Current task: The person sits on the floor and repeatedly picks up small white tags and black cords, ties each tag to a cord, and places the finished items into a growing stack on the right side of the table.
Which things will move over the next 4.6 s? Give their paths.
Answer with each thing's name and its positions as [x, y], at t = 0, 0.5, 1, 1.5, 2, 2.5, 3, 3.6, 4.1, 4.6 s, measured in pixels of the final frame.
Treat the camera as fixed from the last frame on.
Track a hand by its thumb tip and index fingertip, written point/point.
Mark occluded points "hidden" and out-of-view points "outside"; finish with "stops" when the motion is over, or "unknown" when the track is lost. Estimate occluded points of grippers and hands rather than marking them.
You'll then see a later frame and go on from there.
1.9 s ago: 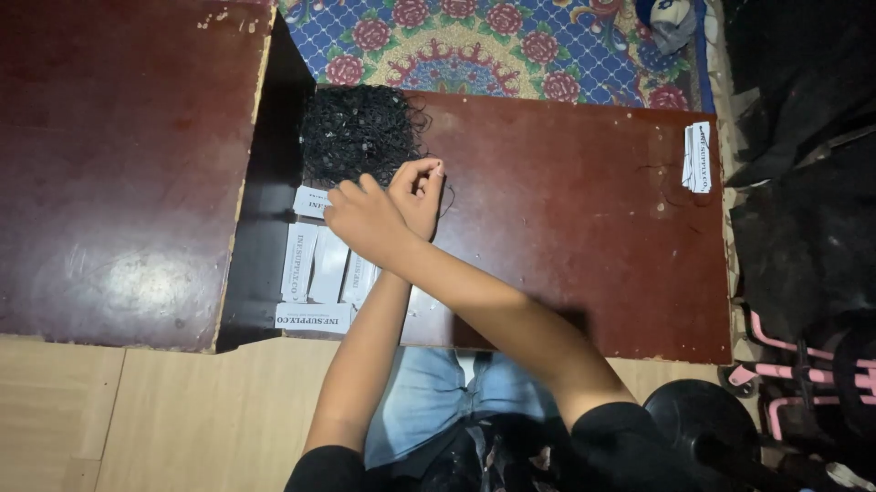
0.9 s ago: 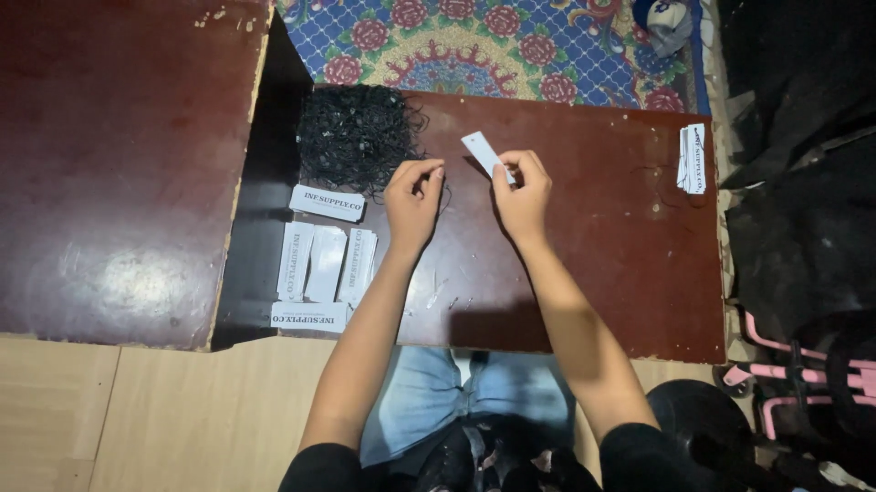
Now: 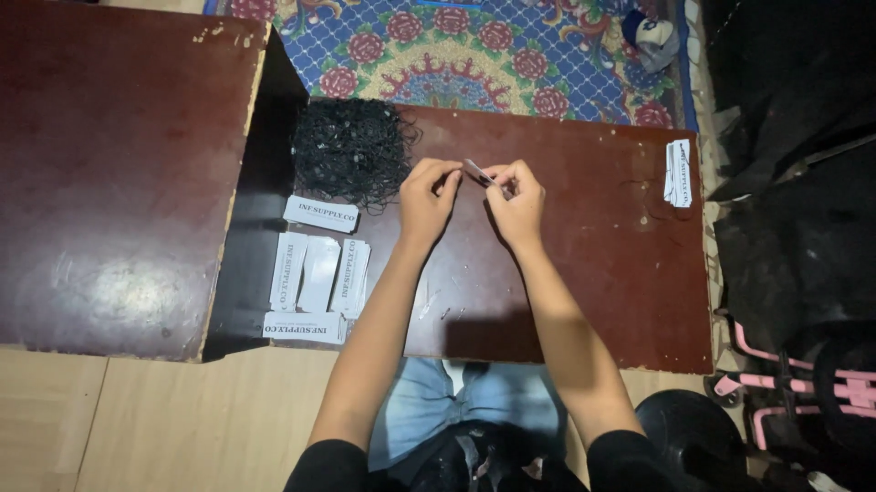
white printed tag: [480, 175] [486, 186] [489, 175] [485, 180] [479, 181] [475, 175] [482, 176] [481, 175] [456, 170] [446, 163]
thin black cord: [461, 174] [466, 176] [466, 173] [464, 172] [462, 173] [471, 176] [479, 178] [478, 179] [483, 186] [477, 170]
left hand: [458, 172]/[459, 163] [462, 174]/[461, 166] [464, 175]/[460, 169] [460, 176]/[462, 168] [460, 177]/[461, 166] [468, 181]/[472, 167] [477, 187]/[482, 169] [475, 182]/[480, 175] [430, 158]/[434, 159] [418, 156]/[423, 155]
right hand: [493, 182]/[499, 182] [484, 186]/[487, 179] [492, 182]/[498, 177] [471, 184]/[487, 174] [470, 185]/[480, 159] [477, 179]/[482, 170] [485, 179]/[490, 173] [483, 178]/[487, 173] [524, 165]/[525, 166] [551, 164]/[548, 163]

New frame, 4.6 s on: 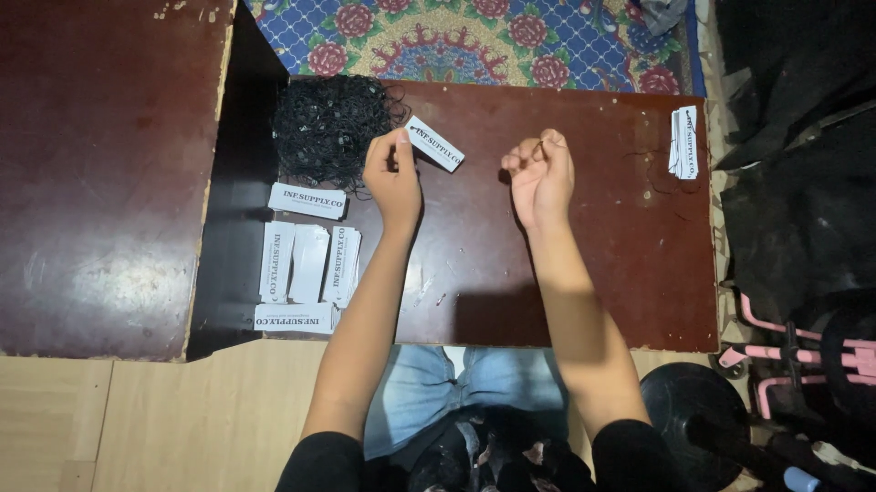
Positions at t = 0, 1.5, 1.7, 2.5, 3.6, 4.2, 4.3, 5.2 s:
white printed tag: [435, 144] [466, 154] [482, 141] [731, 135] [693, 132] [692, 134] [691, 132] [691, 123]
thin black cord: [468, 150] [449, 146] [458, 157] [745, 167] hidden hidden hidden hidden
left hand: [405, 138]/[411, 136] [444, 149]/[443, 140] [448, 150]/[453, 142] [460, 160]/[461, 159] stops
right hand: [547, 140]/[544, 139] [458, 177]/[469, 162] [473, 164]/[484, 150] [711, 144]/[725, 140] [671, 148]/[688, 136] [671, 153]/[684, 141] [672, 154]/[683, 139] [670, 129]/[722, 106]

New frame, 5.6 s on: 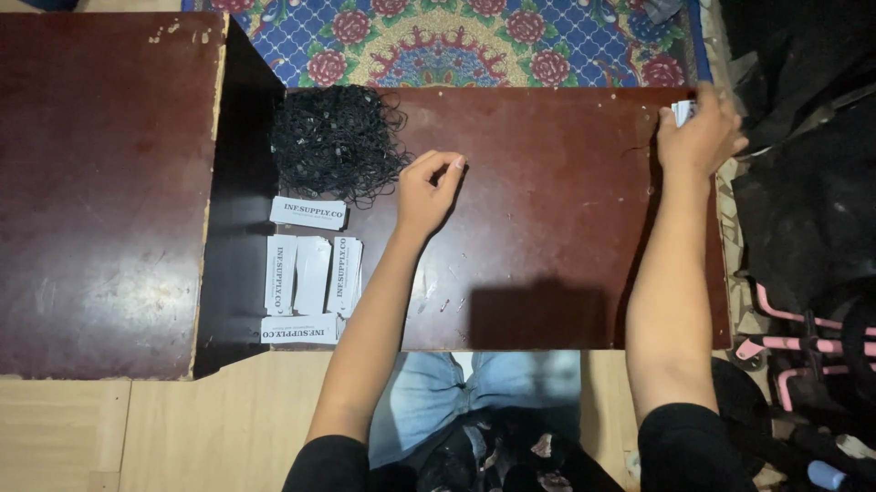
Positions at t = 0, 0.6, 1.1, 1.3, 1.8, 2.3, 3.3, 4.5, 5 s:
white printed tag: [686, 115] [681, 113] [680, 142] stops
thin black cord: hidden hidden hidden hidden [411, 170] [406, 169] [449, 139] [480, 129] [476, 132]
left hand: [460, 162]/[460, 163] [459, 162]/[461, 163] [455, 159]/[457, 159] [430, 148]/[434, 147] [382, 139]/[391, 138] [378, 142]/[387, 141] [415, 147]/[398, 124] [455, 162]/[455, 158] [447, 161]/[436, 129]
right hand: [668, 114]/[700, 89] [672, 116]/[679, 100] [640, 102]/[652, 94] [525, 127]/[528, 116] [419, 179]/[417, 165] [410, 182]/[407, 174] [472, 129]/[476, 130] [509, 119]/[506, 107] [518, 127]/[510, 117]

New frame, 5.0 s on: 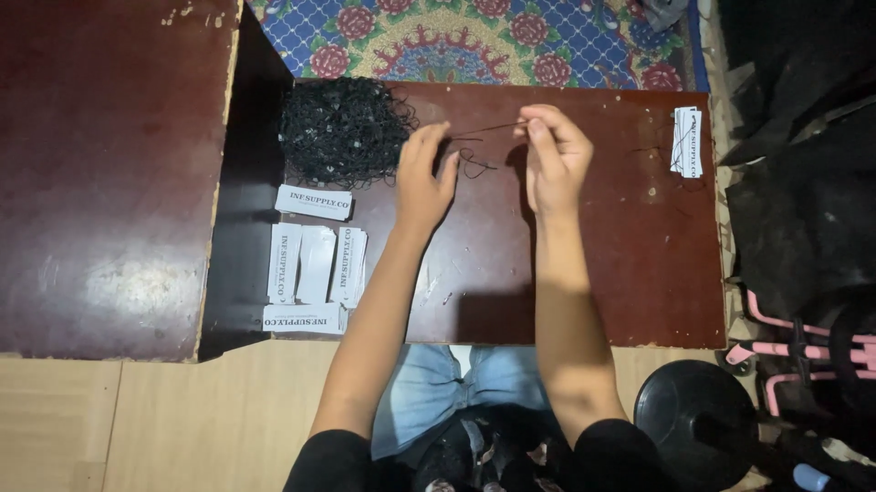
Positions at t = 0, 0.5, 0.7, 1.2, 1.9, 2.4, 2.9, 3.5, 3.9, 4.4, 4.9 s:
white printed tag: [313, 201] [313, 201] [313, 201] [313, 201] [313, 201] [313, 201] [313, 201] [298, 204] [400, 127] [488, 134] [460, 144]
thin black cord: [486, 128] [520, 137] [500, 143] [467, 152] [444, 142] stops
left hand: [455, 157]/[446, 124] [428, 150]/[424, 118] [435, 146]/[435, 126] [466, 159]/[466, 147] [441, 135]/[442, 149] [444, 135]/[442, 141] [443, 135]/[440, 143] [444, 135]/[440, 141] [434, 138]/[435, 140] [436, 136]/[439, 134] [441, 141]/[444, 138]
right hand: [528, 125]/[521, 114] [547, 129]/[540, 117] [505, 141]/[505, 128] [472, 149]/[476, 142] [334, 218]/[332, 215] [333, 211]/[330, 211] [326, 218]/[331, 221] [328, 211]/[329, 211] [417, 140]/[426, 134] [492, 153]/[496, 138] [473, 168]/[460, 133]

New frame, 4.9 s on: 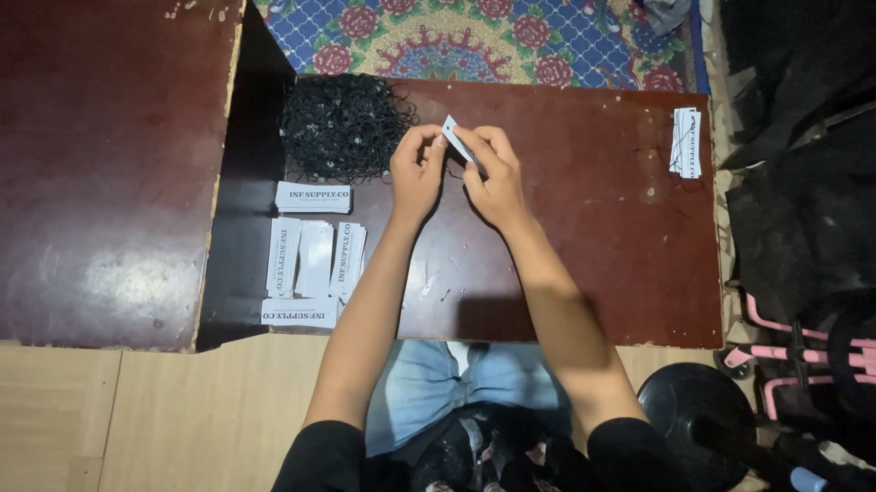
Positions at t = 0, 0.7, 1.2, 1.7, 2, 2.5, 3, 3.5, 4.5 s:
white printed tag: [458, 141] [456, 143] [457, 144] [462, 156] [465, 153] [453, 153] [436, 142] [431, 130] [461, 141]
thin black cord: [443, 137] [446, 137] [450, 138] [458, 141] [464, 141] [451, 139] [474, 140] [456, 142] [462, 142]
left hand: [440, 138]/[443, 135] [443, 140]/[446, 136] [445, 143]/[449, 137] [452, 148]/[456, 140] [458, 150]/[461, 141] [436, 140]/[440, 135] [414, 130]/[417, 126] [406, 131]/[407, 127] [457, 156]/[453, 148]
right hand: [472, 165]/[459, 130] [461, 159]/[456, 138] [455, 155]/[459, 129] [465, 149]/[467, 142] [469, 148]/[471, 142] [468, 161]/[474, 162] [539, 136]/[542, 139] [497, 146]/[497, 147] [455, 162]/[464, 143]

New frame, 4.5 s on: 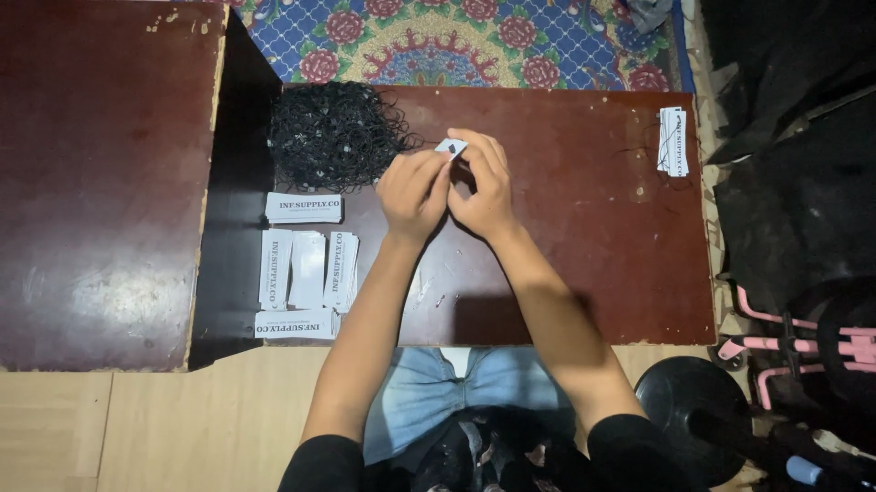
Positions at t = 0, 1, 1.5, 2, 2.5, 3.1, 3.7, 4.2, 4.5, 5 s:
white printed tag: [450, 149] [555, 124] [735, 130] [685, 130] [676, 142] stops
thin black cord: [452, 150] [524, 160] [621, 134] [687, 116] [668, 135] stops
thin black cord: [466, 170] [466, 170] [466, 170] [466, 170] [466, 170] [464, 168] [478, 161] [470, 154] [462, 156] [449, 160]
left hand: [448, 164]/[443, 156] [440, 151]/[438, 143] [432, 147]/[433, 148] [431, 147]/[431, 150] [421, 142]/[424, 145] [437, 148]/[436, 151] [472, 174]/[471, 162] [453, 154]/[451, 152] [445, 156]/[447, 155] [446, 157]/[444, 159]
right hand: [445, 169]/[454, 150] [542, 135]/[555, 123] [722, 136]/[733, 134] [671, 143]/[684, 138] [610, 148]/[619, 139] [478, 167]/[473, 158] [488, 156]/[490, 151] [489, 149]/[490, 145] [437, 169]/[436, 165] [323, 227]/[319, 214]

